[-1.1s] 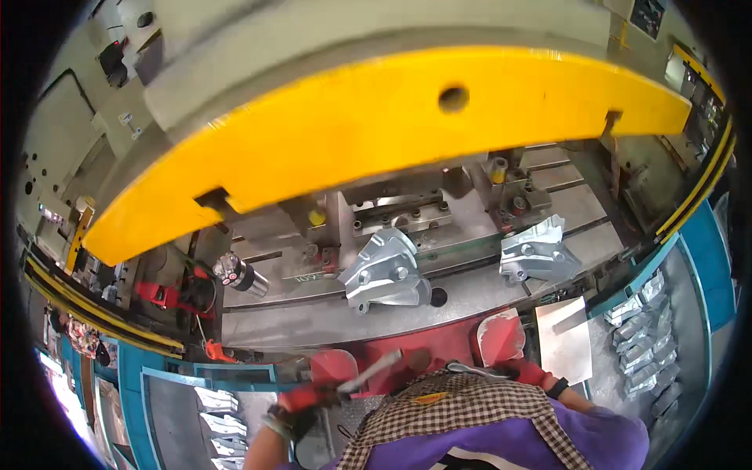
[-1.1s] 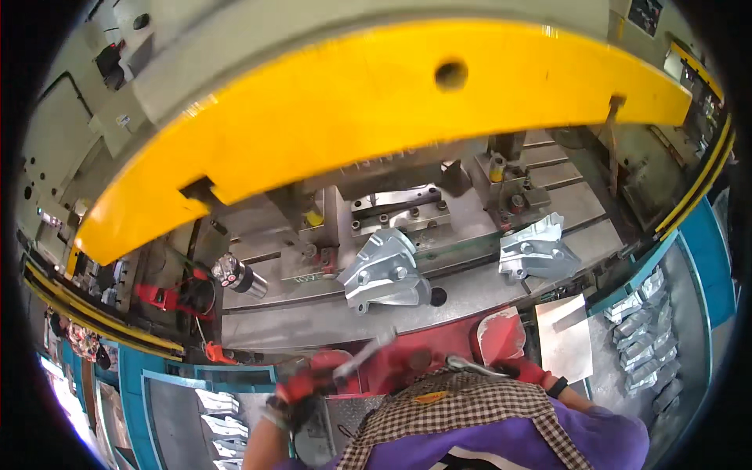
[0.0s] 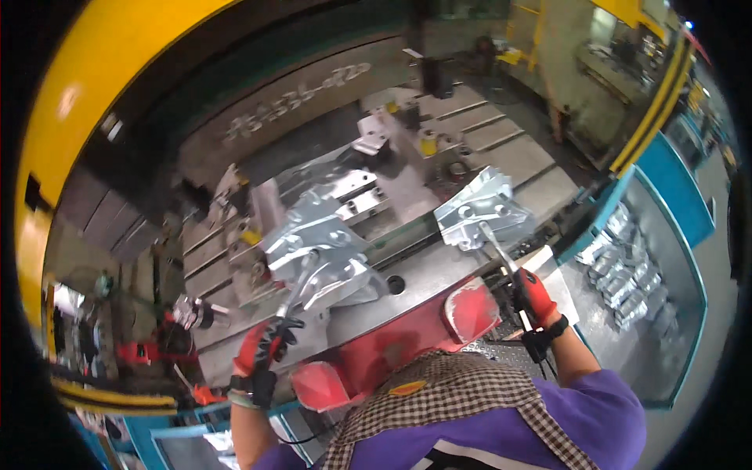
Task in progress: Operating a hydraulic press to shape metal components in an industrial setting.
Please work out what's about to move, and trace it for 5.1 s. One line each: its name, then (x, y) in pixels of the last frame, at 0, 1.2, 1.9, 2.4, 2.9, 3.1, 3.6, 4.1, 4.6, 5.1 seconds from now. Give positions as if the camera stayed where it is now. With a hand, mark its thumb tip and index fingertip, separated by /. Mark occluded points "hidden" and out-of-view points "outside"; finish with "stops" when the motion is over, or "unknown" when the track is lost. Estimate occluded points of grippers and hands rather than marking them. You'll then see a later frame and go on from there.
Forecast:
metal pickup tool with red handle: (289, 303) (352, 400) (358, 400) (359, 399) (294, 261) (302, 212) (289, 226) (314, 331) (325, 344) (356, 404)
metal pickup tool with red handle: (505, 258) (433, 290) (463, 346) (466, 347) (455, 333) (467, 302) (515, 255) (429, 226) (343, 199) (469, 347)
stamped silver metal bracket: (308, 230) (330, 268) (330, 268) (330, 268) (330, 268) (330, 268) (330, 268) hidden hidden hidden
stamped silver metal bracket: (479, 211) (316, 179) (316, 179) (316, 179) (316, 179) (316, 179) (316, 184) (325, 268) stops
stamped silver metal bracket: hidden (486, 214) (486, 214) (486, 214) (486, 214) (486, 214) (490, 214) (381, 187) (316, 182) (320, 177)
left hand: (282, 337)/(285, 326) (334, 418)/(339, 403) (354, 416)/(347, 397) (356, 415)/(349, 396) (281, 291)/(284, 289) (292, 231)/(298, 228) (272, 250)/(288, 248) (309, 363)/(318, 361) (322, 386)/(320, 374) (345, 425)/(339, 403)
right hand: (517, 270)/(509, 279) (461, 299)/(447, 293) (482, 350)/(469, 332) (484, 352)/(472, 335) (477, 344)/(470, 334) (487, 321)/(476, 324) (526, 262)/(515, 274) (453, 234)/(444, 245) (345, 201)/(358, 202) (493, 354)/(479, 337)

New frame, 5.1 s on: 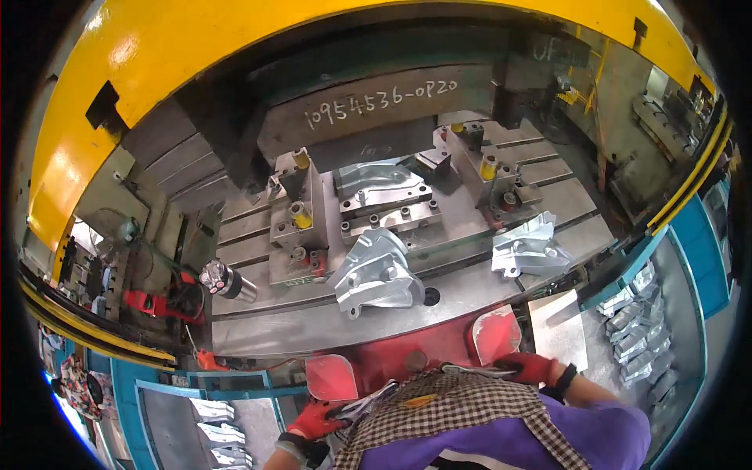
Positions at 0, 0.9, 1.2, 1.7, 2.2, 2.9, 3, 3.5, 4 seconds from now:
metal pickup tool with red handle: (360, 404) (364, 400) (356, 405) (348, 209) (352, 208) (323, 284) (266, 230) (142, 186) (142, 186)
metal pickup tool with red handle: (484, 370) (474, 369) (490, 358) (635, 117) (640, 114) (640, 114) (640, 114) (640, 114) hidden
stamped silver metal bracket: (378, 180) (378, 180) (378, 180) (378, 180) (370, 180) (367, 269) (367, 269) (367, 269) (397, 268)
stack of silver metal brackets: (384, 283) (384, 283) (384, 283) (384, 283) (384, 283) (384, 283) (384, 283) (384, 283) (407, 279)
left hand: (344, 422)/(344, 400) (354, 414)/(352, 392) (340, 421)/(340, 406) (334, 231)/(343, 235) (333, 229)/(344, 232) (303, 337)/(303, 315) (258, 300)/(261, 275) (295, 274)/(298, 254) (374, 283)/(362, 271)
right hand: (504, 381)/(495, 362) (486, 377)/(483, 359) (509, 371)/(499, 358) (627, 146)/(629, 119) (574, 291)/(572, 257) (434, 296)/(435, 270) (434, 295)/(431, 274) (428, 319)/(411, 323) (442, 294)/(413, 295)

